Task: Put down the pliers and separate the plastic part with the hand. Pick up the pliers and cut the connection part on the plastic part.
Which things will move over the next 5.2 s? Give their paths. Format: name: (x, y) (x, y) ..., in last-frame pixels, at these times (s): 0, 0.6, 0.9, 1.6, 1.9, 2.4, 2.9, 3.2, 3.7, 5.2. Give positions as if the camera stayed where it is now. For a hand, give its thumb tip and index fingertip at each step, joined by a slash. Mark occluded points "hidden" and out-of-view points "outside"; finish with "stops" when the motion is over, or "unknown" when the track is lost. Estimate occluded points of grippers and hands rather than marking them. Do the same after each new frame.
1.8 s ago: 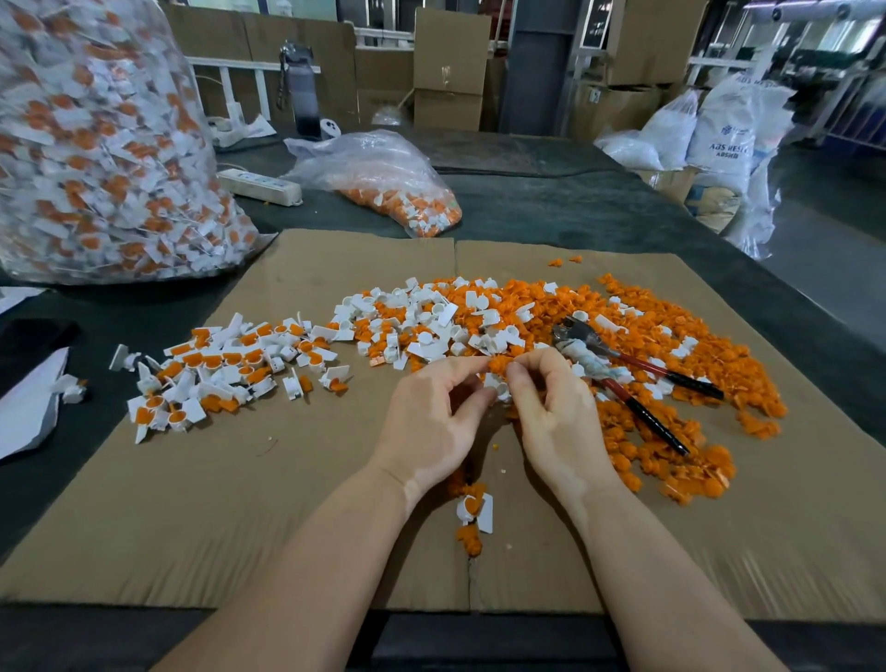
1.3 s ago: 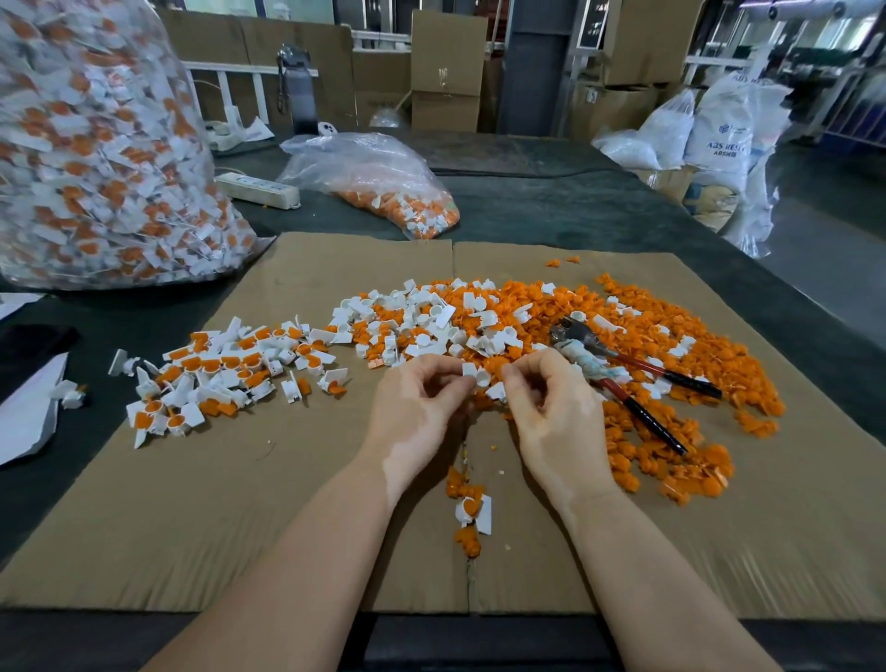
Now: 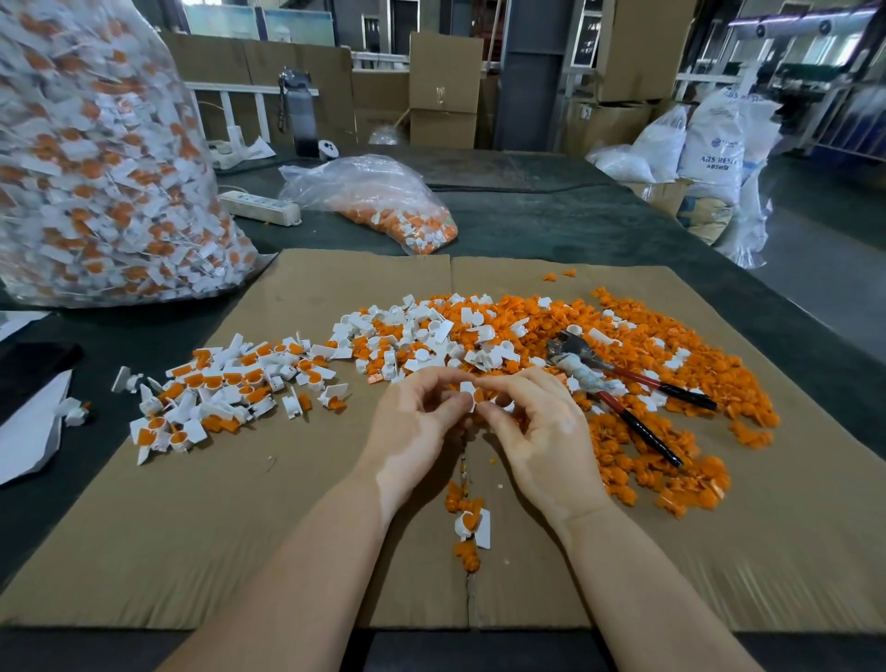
pliers with red and black handles: (612, 384) (612, 384) (616, 383) (534, 407) (525, 410) (526, 408) (624, 384) stops
small white plastic clip: (468, 392) (465, 383) (466, 372) (455, 359) (452, 363) (451, 362) (458, 371) (466, 377) (475, 389) (477, 402)
left hand: (469, 389)/(480, 376) (475, 384)/(476, 376) (474, 374)/(475, 365) (460, 364)/(459, 358) (452, 367)/(451, 360) (452, 367)/(452, 361) (451, 370)/(461, 346) (458, 371)/(468, 356) (469, 382)/(481, 370) (486, 407)/(496, 374)
right hand: (482, 401)/(475, 375) (522, 373)/(534, 347) (587, 393)/(630, 380) (508, 389)/(539, 428) (499, 391)/(528, 430) (480, 385)/(516, 417) (586, 374)/(630, 387) (545, 377)/(558, 348) (482, 408)/(478, 394) (496, 407)/(486, 406)

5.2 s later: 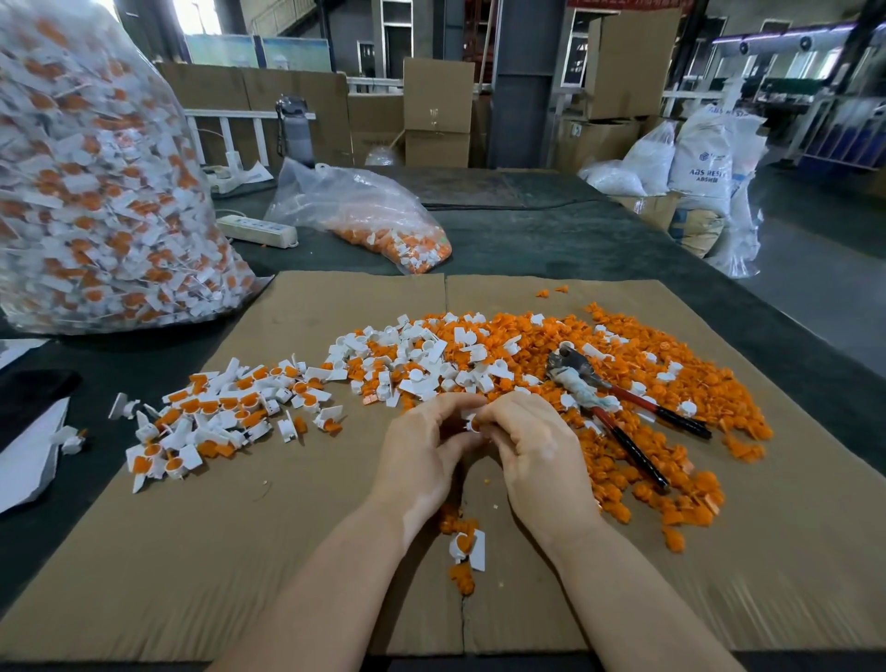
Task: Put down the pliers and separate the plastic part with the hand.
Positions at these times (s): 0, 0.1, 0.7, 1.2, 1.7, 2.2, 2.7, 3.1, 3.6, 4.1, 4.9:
small white plastic clip: (471, 421) (470, 421) (468, 416) (469, 420) (470, 422) (475, 420) (473, 423) (476, 422) (476, 424) (473, 411) (464, 498)
left hand: (480, 426)/(489, 393) (480, 426)/(489, 393) (474, 418)/(482, 385) (481, 421)/(487, 388) (483, 427)/(498, 395) (482, 421)/(491, 386) (483, 425)/(497, 388) (486, 420)/(490, 386) (484, 425)/(495, 394) (484, 420)/(485, 382) (473, 479)/(475, 479)
right hand: (489, 425)/(479, 425) (489, 424)/(479, 425) (478, 423)/(477, 413) (486, 426)/(480, 411) (483, 419)/(496, 431) (486, 419)/(488, 425) (481, 426)/(490, 424) (488, 421)/(488, 417) (494, 425)/(483, 429) (515, 405)/(505, 395) (507, 419)/(500, 416)

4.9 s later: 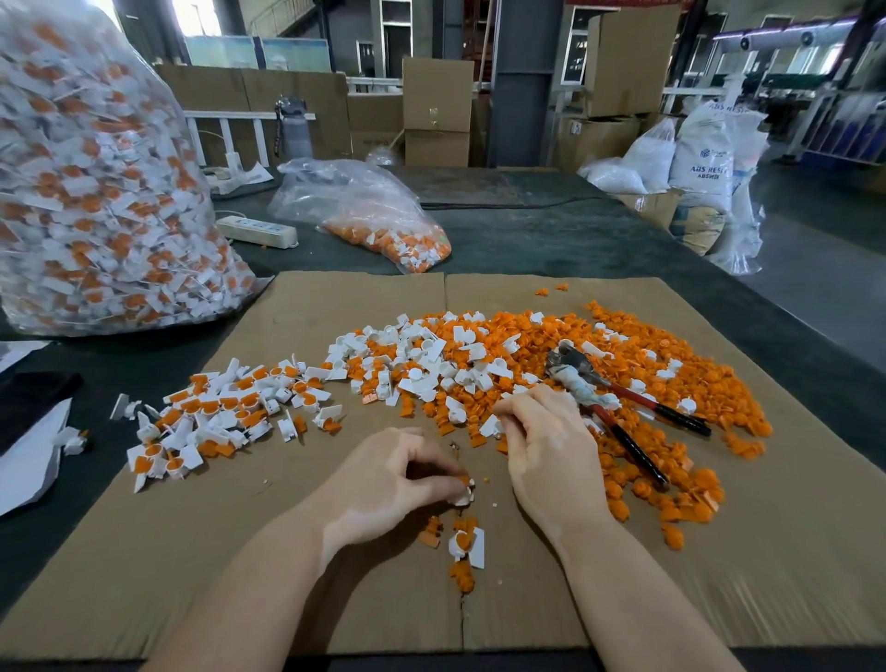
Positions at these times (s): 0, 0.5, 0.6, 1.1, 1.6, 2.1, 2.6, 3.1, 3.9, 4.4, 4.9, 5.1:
small white plastic clip: (462, 496) (396, 428) (361, 419) hidden hidden hidden hidden hidden hidden hidden hidden hidden
small white plastic clip: hidden hidden hidden hidden (459, 408) (452, 402) (460, 407) (467, 396) (470, 403) (458, 398) (487, 414) (491, 416)
left hand: (472, 477)/(474, 477) (394, 408)/(399, 410) (357, 402)/(360, 398) (431, 391)/(439, 371) (459, 405)/(465, 385) (442, 393)/(457, 389) (461, 394)/(468, 396) (471, 398)/(469, 401) (477, 405)/(476, 403) (462, 395)/(467, 389) (484, 411)/(492, 381) (486, 417)/(494, 382)
right hand: (506, 417)/(498, 414) (503, 420)/(493, 418) (503, 421)/(493, 419) (467, 439)/(479, 429) (493, 414)/(495, 418) (446, 460)/(461, 447) (498, 413)/(490, 401) (492, 411)/(489, 405) (493, 413)/(505, 424) (495, 403)/(496, 414) (508, 395)/(501, 405) (511, 393)/(503, 406)

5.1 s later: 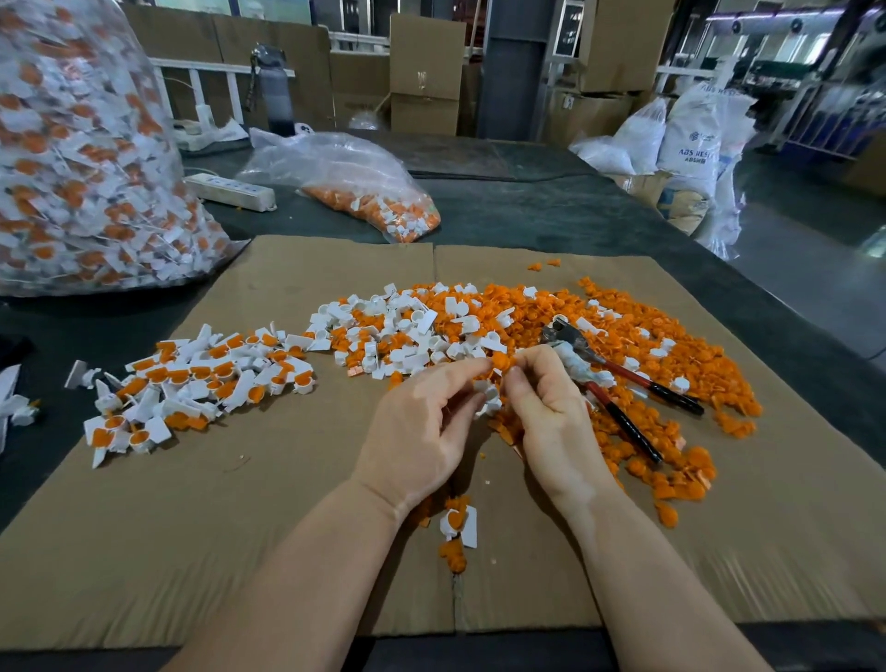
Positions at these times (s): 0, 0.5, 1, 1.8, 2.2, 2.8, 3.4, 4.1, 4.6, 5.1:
small white plastic clip: (486, 391) (487, 392) (484, 393) (408, 355) (399, 362) (428, 375) (479, 392) (484, 397) (484, 396) (470, 388)
small orange plastic cap: (501, 362) (503, 362) (499, 362) (446, 444) (450, 481) stops
small orange plastic cap: hidden hidden hidden hidden hidden hidden (494, 376) (497, 377) (496, 375) (478, 391)
left hand: (482, 391)/(490, 356) (485, 394)/(491, 357) (483, 394)/(482, 355) (413, 357)/(421, 339) (396, 356)/(403, 342) (424, 367)/(433, 355) (475, 386)/(488, 370) (481, 392)/(499, 372) (480, 390)/(498, 369) (472, 390)/(476, 386)
right hand: (507, 368)/(499, 380) (507, 368)/(499, 379) (502, 371)/(499, 381) (460, 439)/(463, 440) (511, 387)/(506, 386) (493, 420)/(504, 417) (509, 378)/(493, 365) (511, 378)/(495, 366) (507, 374)/(492, 363) (485, 388)/(486, 385)

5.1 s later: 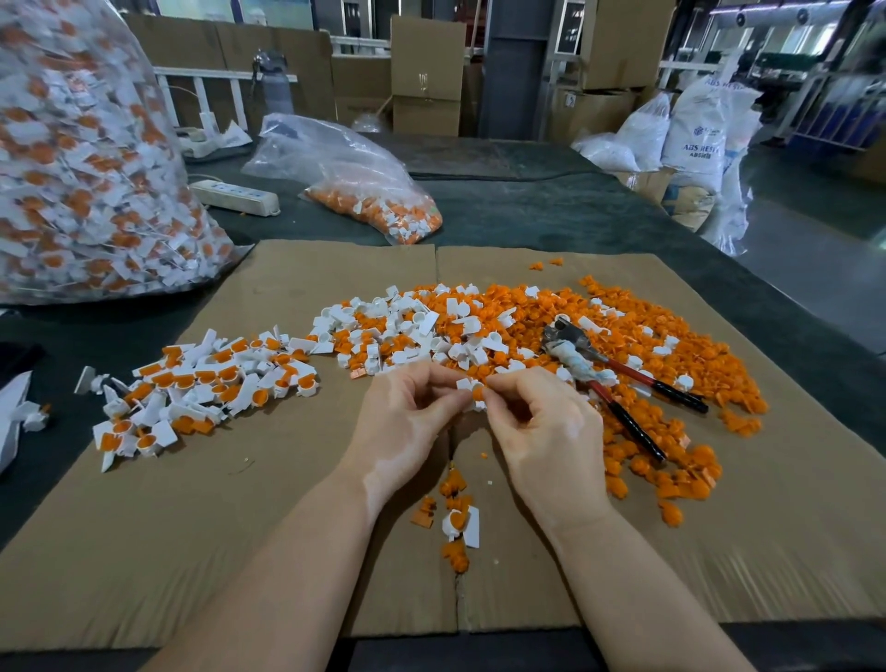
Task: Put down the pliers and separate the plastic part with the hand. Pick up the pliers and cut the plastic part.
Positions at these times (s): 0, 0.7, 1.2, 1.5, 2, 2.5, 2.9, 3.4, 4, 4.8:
pliers with red and black handles: (604, 376) (604, 376) (604, 376) (604, 376) (606, 374) (558, 354) (510, 386) (506, 385) (507, 388) (603, 379)
small white plastic clip: (471, 389) (459, 387) (460, 391) (459, 383) (456, 375) (444, 340) (436, 333) (433, 336) (431, 341) (436, 366)
left hand: (473, 391)/(477, 387) (458, 381)/(466, 381) (460, 383)/(471, 384) (469, 382)/(467, 383) (466, 374)/(462, 374) (451, 345)/(457, 347) (437, 341)/(441, 343) (437, 343)/(443, 343) (434, 344)/(440, 346) (434, 361)/(438, 347)
right hand: (486, 390)/(486, 386) (485, 380)/(478, 372) (473, 398)/(466, 371) (486, 386)/(491, 359) (578, 383)/(617, 380) (529, 339)/(546, 376) (491, 376)/(501, 412) (469, 370)/(498, 403) (468, 377)/(510, 409) (494, 374)/(494, 340)

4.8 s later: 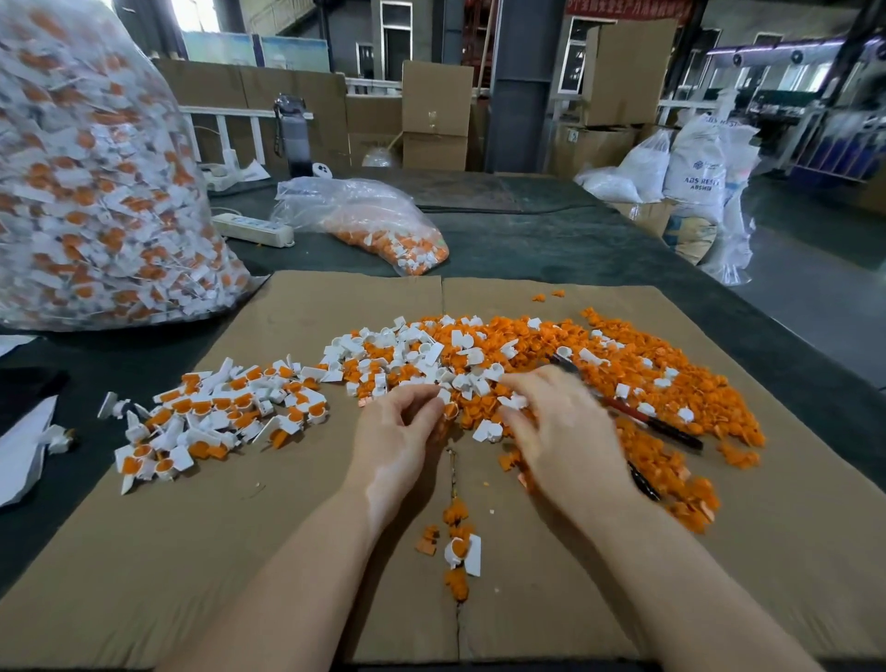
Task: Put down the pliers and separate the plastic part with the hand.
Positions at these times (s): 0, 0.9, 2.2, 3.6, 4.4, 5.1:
small white plastic clip: (442, 396) (461, 413) (341, 431) stops
small white plastic clip: hidden hidden hidden (465, 414) (483, 420) (482, 421)
left hand: (439, 390)/(443, 377) (452, 405)/(458, 403) (442, 418)/(451, 392) (467, 411)/(467, 407) (484, 418)/(495, 390) (481, 418)/(493, 391)
right hand: (497, 404)/(498, 370) (479, 427)/(472, 409) (492, 412)/(492, 403) (491, 416)/(486, 402) (497, 403)/(488, 401) (494, 405)/(490, 411)

